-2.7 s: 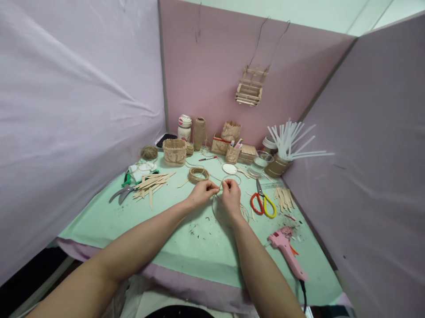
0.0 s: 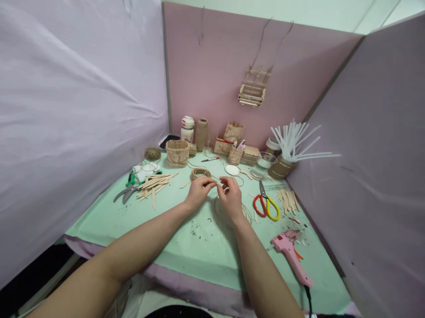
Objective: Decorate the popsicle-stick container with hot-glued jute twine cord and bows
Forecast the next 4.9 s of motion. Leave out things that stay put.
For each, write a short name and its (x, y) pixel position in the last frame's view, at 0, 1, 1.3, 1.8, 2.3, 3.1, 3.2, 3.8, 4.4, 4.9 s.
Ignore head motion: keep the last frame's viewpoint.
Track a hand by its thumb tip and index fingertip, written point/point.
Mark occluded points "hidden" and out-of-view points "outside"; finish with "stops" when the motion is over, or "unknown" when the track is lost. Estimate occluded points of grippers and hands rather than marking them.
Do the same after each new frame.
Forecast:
left hand: (216, 183)/(217, 184) (217, 184)/(218, 187) (217, 184)/(217, 185) (215, 184)/(216, 187) (218, 184)/(217, 186) (217, 183)/(217, 185) (217, 183)/(217, 185) (217, 183)/(216, 185) (219, 185)/(217, 185) (221, 192)/(220, 191)

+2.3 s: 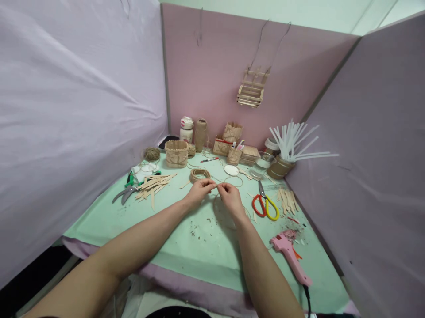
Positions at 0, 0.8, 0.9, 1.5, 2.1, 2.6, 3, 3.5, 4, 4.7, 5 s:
left hand: (217, 185)/(216, 187) (216, 183)/(216, 185) (216, 184)/(216, 186) (216, 184)/(215, 186) (218, 185)/(216, 185) (220, 192)/(220, 191) (219, 189)/(220, 186) (221, 189)/(220, 188) (223, 198)/(223, 187) (220, 188)/(220, 186) (222, 189)/(221, 189)

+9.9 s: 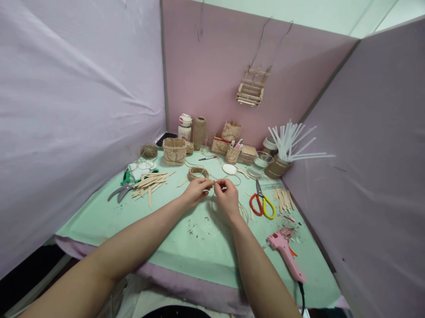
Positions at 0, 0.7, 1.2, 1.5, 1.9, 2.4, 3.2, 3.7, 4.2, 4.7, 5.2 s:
left hand: (216, 181)/(213, 185) (216, 187)/(215, 189) (218, 190)/(217, 191) (219, 189)/(219, 186) (218, 186)/(219, 185) (217, 184)/(218, 185) (219, 187)/(220, 189) (213, 182)/(216, 183) stops
right hand: (216, 183)/(216, 185) (219, 182)/(220, 185) (223, 181)/(223, 184) (225, 179)/(224, 183) (223, 180)/(223, 183) (219, 179)/(216, 182) (223, 178)/(221, 184) (217, 185)/(212, 182) (217, 182)/(216, 184) stops

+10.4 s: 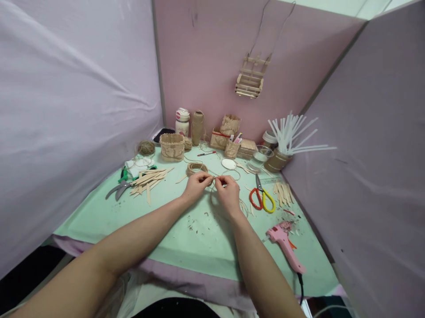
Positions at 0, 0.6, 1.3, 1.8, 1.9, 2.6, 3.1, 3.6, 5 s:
left hand: (213, 177)/(213, 181) (213, 179)/(212, 184) (217, 181)/(215, 185) (217, 184)/(216, 186) (216, 184)/(217, 185) (215, 181)/(216, 182) (216, 184)/(217, 185) (218, 187)/(220, 186) (215, 181)/(216, 183)

